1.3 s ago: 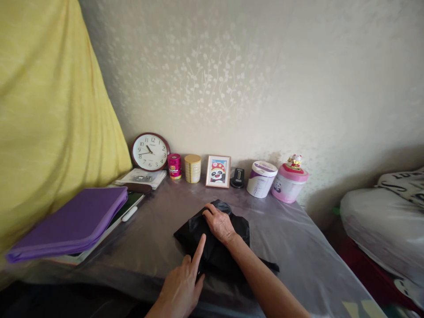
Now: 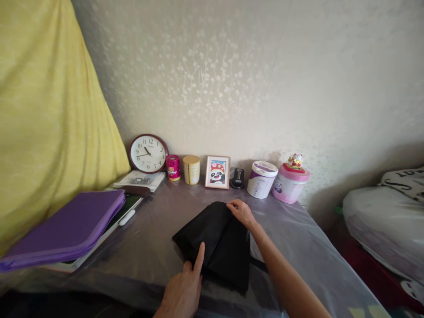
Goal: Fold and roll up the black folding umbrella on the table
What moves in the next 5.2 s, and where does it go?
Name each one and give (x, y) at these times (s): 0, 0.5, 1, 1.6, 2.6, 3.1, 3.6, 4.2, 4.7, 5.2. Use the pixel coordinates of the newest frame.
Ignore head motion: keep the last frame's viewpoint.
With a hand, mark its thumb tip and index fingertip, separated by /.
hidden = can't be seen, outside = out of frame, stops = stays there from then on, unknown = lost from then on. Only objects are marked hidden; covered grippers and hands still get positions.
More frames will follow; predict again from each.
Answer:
black folding umbrella: (215, 240) (213, 240) (214, 242) (219, 245) (230, 252) (224, 245) (226, 248) (227, 252) (222, 246) (221, 246)
left hand: (193, 275)/(202, 245) (196, 274)/(198, 246) (197, 273)/(197, 245) (198, 269)/(195, 241) (195, 266)/(196, 258) (199, 271)/(197, 259) (199, 280)/(195, 248) (199, 278)/(196, 250) (198, 279)/(200, 250) (199, 277)/(199, 244)
right hand: (229, 204)/(227, 207) (201, 238)/(198, 235) (214, 214)/(210, 210) (254, 215)/(249, 214) unknown

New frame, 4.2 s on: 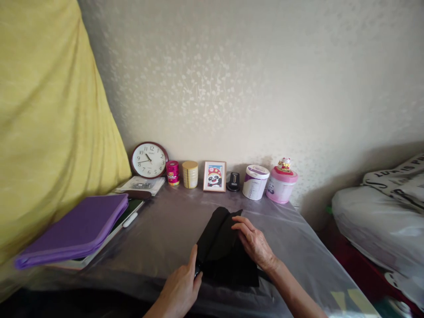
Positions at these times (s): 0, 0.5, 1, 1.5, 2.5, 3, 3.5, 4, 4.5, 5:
black folding umbrella: (223, 246) (218, 241) (217, 241) (217, 238) (217, 242) (217, 245) (218, 241) (217, 241) (214, 239) (213, 238)
left hand: (198, 270)/(195, 246) (198, 272)/(199, 246) (198, 269)/(198, 240) (196, 274)/(206, 245) (194, 274)/(199, 246) (197, 273)/(198, 246) (196, 270)/(196, 245) (196, 270)/(195, 246) (198, 270)/(196, 246) (197, 269)/(194, 240)
right hand: (240, 231)/(231, 228) (208, 215)/(203, 214) (204, 219)/(200, 220) (206, 229)/(201, 226) (202, 236)/(199, 236) (215, 206)/(215, 211) (248, 227)/(245, 230) (234, 227)/(232, 227) (209, 213)/(211, 210) (203, 217)/(205, 213)

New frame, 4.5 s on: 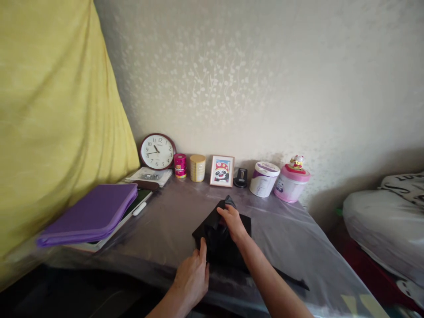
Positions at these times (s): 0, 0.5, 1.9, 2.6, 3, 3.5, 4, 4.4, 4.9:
right hand: (217, 208)/(219, 205) (211, 211)/(212, 208) (226, 198)/(223, 198) (256, 236)/(247, 229) (249, 244)/(239, 243) (221, 212)/(215, 212) (207, 214)/(203, 213) (204, 215)/(202, 216) (215, 229)/(210, 223)

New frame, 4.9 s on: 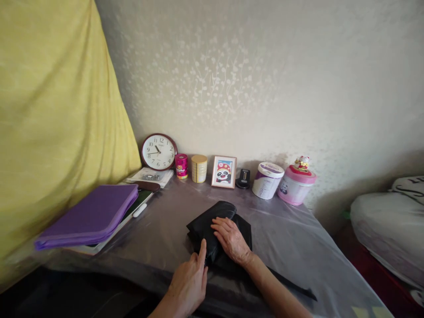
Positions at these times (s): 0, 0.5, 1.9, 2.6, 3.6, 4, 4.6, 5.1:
right hand: (217, 233)/(211, 227) (226, 203)/(224, 200) (255, 254)/(244, 245) (255, 251)/(245, 248) (248, 232)/(239, 229) (216, 214)/(209, 211) (205, 220)/(201, 220) (205, 220)/(201, 219)

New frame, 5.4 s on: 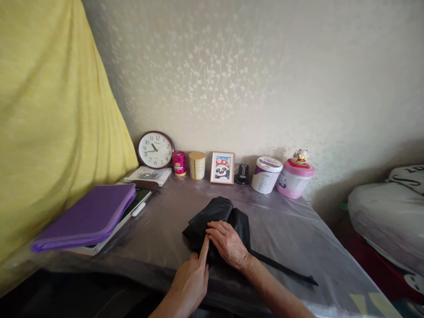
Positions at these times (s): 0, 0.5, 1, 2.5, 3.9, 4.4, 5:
left hand: (205, 264)/(207, 238) (205, 264)/(203, 236) (205, 264)/(202, 236) (204, 261)/(198, 235) (203, 267)/(208, 237) (203, 265)/(203, 238) (203, 265)/(200, 236)
right hand: (212, 235)/(205, 230) (218, 203)/(214, 202) (254, 216)/(250, 214) (240, 221)/(234, 219) (204, 215)/(201, 216) (211, 239)/(204, 231) (211, 215)/(207, 210)

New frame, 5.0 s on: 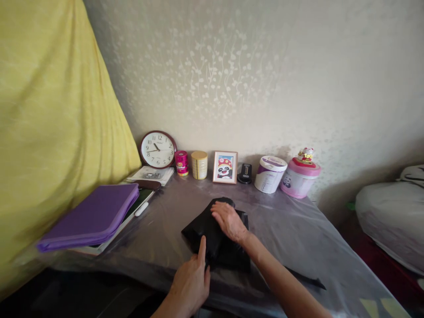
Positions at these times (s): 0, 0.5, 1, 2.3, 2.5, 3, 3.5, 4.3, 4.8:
right hand: (214, 215)/(209, 211) (250, 210)/(245, 208) (253, 229)/(247, 227) (237, 221)/(227, 218) (230, 215)/(222, 214) (228, 224)/(220, 222) (221, 216)/(215, 216) (200, 221)/(199, 222) (218, 216)/(214, 209)

